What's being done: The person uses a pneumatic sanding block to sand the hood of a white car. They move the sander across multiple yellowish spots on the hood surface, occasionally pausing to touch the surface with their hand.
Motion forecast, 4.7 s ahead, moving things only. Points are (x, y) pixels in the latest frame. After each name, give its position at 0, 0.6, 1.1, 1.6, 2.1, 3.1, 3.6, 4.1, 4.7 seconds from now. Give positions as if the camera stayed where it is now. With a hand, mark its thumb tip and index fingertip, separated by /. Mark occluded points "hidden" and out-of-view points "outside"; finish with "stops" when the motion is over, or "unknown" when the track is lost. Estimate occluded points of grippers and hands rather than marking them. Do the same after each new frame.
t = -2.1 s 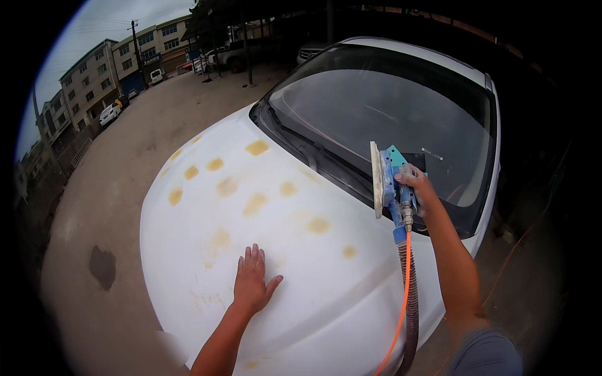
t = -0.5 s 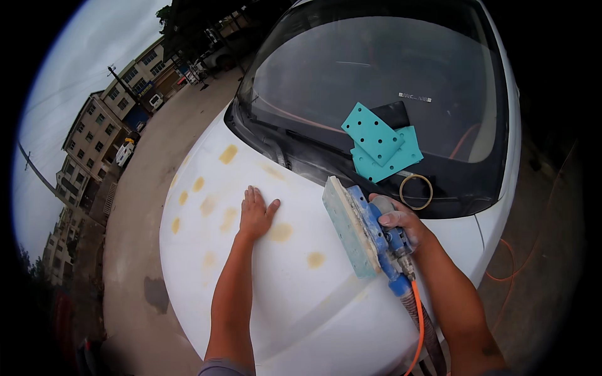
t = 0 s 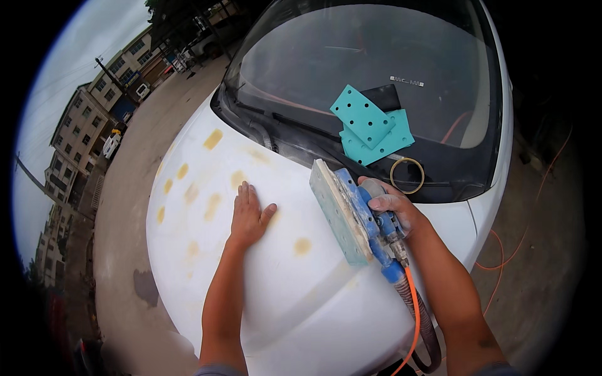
blue pneumatic sander with hoses: (359, 213) (361, 216) (351, 221) (353, 220) (352, 221) (228, 201) (238, 185) (232, 193) (236, 188)
left hand: (272, 204)/(247, 186) (232, 201)/(214, 190) (213, 207)/(197, 202) (244, 208)/(226, 194) (231, 196)/(212, 190) (214, 276)/(194, 267) unknown
right hand: (372, 201)/(356, 182) (373, 205)/(358, 185) (365, 212)/(352, 189) (366, 212)/(353, 189) (365, 212)/(354, 188) (216, 200)/(218, 171) (223, 187)/(224, 158) stops

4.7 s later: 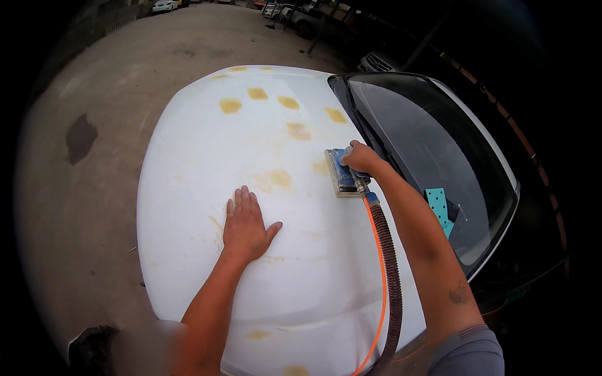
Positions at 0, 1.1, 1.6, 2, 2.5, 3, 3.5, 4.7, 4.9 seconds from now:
blue pneumatic sander with hoses: (345, 172) (371, 182) (381, 182) (376, 177) (374, 180) (442, 271) (446, 367) (146, 322) (114, 286)
right hand: (345, 164)/(353, 145) (371, 174)/(376, 154) (381, 179)/(386, 159) (376, 173)/(379, 153) (375, 177)/(378, 156) (450, 282)/(462, 254) (459, 371)/(460, 343) (168, 339)/(147, 309) (129, 295)/(119, 272)

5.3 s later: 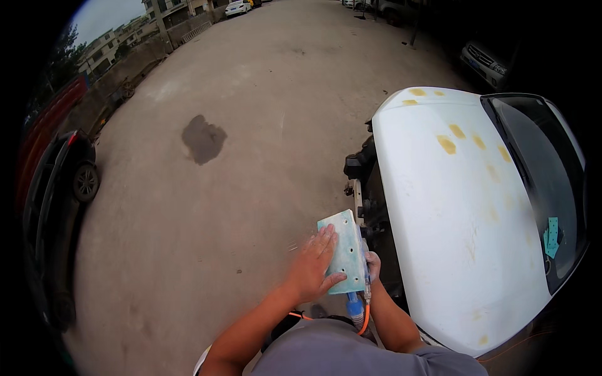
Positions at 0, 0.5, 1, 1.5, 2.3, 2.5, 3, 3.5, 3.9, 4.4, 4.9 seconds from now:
blue pneumatic sander with hoses: (346, 253) (330, 185) (321, 162) (363, 176) (360, 115) (364, 113) (366, 115) (373, 108) (377, 113) stops
left hand: (345, 276)/(332, 234) (253, 259)/(250, 256) (234, 240)/(233, 241) (202, 195)/(198, 198) (366, 101)/(374, 101) (379, 101)/(386, 102) (344, 96)/(361, 103) (357, 89)/(369, 100) (366, 84)/(374, 97) (372, 82)/(376, 96) (377, 79)/(379, 93)
right hand: (366, 253)/(345, 240) (346, 187)/(333, 177) (333, 165)/(333, 158) (361, 171)/(395, 192) (341, 112)/(365, 127) (345, 108)/(365, 119) (345, 108)/(359, 115) (358, 98)/(365, 105) (366, 96)/(374, 103) (369, 96)/(377, 102) (370, 94)/(377, 100)

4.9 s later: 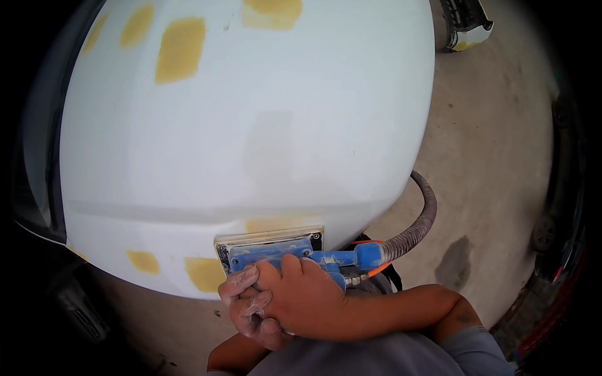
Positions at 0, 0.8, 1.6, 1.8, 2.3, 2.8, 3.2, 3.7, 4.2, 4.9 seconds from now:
blue pneumatic sander with hoses: (271, 256) (272, 247) (275, 246) (274, 256) (278, 242) (307, 241) (300, 232) (284, 246) (299, 172) (311, 168)
left hand: (267, 329)/(267, 294) (295, 313)/(284, 277) (292, 310)/(283, 276) (294, 313)/(286, 280) (305, 300)/(294, 266) (350, 289)/(340, 258) (352, 266)/(339, 239) (333, 268)/(320, 251) (143, 228)/(131, 225) (151, 229)/(140, 228)
right hand: (274, 300)/(263, 285) (297, 297)/(287, 282) (296, 293)/(291, 286) (297, 295)/(293, 289) (306, 288)/(300, 278) (335, 282)/(332, 270) (336, 267)/(328, 253) (323, 261)/(315, 242) (335, 196)/(307, 147) (344, 196)/(318, 155)

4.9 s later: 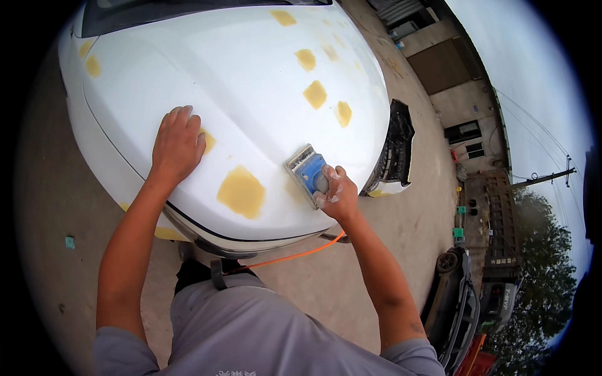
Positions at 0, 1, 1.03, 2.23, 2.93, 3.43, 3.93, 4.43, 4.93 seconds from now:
blue pneumatic sander with hoses: (312, 176) (295, 201) (293, 201) (284, 198) (295, 205) (301, 214) (309, 215) (308, 228) (295, 225)
left hand: (199, 131)/(194, 121) (192, 133)/(189, 116) (191, 133)/(188, 116) (190, 131)/(187, 115) (185, 129)/(184, 113) (184, 128)/(183, 113) (186, 128)/(185, 113) (184, 126)/(183, 110) (238, 232)/(246, 228)
right hand: (317, 197)/(321, 171) (307, 226)/(303, 197) (306, 227)/(302, 197) (301, 226)/(295, 194) (309, 232)/(305, 204) (315, 238)/(312, 214) (321, 243)/(320, 214) (316, 250)/(322, 219) (295, 235)/(314, 219)

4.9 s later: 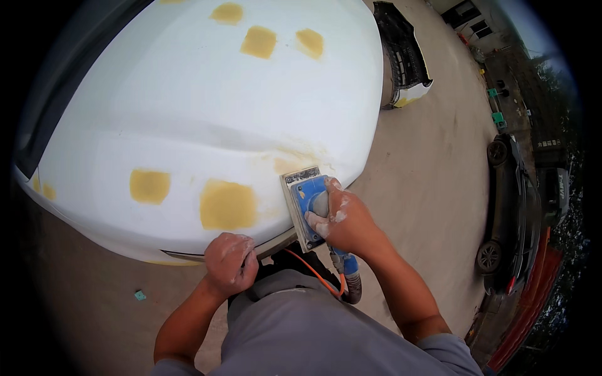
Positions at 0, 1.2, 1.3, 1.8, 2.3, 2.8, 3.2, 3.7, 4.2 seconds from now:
blue pneumatic sander with hoses: (310, 206) (298, 204) (300, 207) (290, 202) (290, 202) (291, 203) (296, 199) (291, 214) (299, 199)
left hand: (247, 249)/(251, 244) (318, 293)/(320, 296) (317, 292)/(321, 294) (311, 291)/(312, 291) (311, 291)/(309, 293) (314, 293)/(312, 295) (313, 285)/(310, 284) (314, 302)/(309, 297) (320, 289)/(316, 287)
right hand: (313, 220)/(331, 187) (285, 205)/(323, 192) (287, 204)/(325, 193) (280, 201)/(318, 188) (280, 199)/(319, 188) (281, 196)/(321, 185) (286, 190)/(325, 185) (284, 210)/(322, 195) (292, 198)/(325, 191)

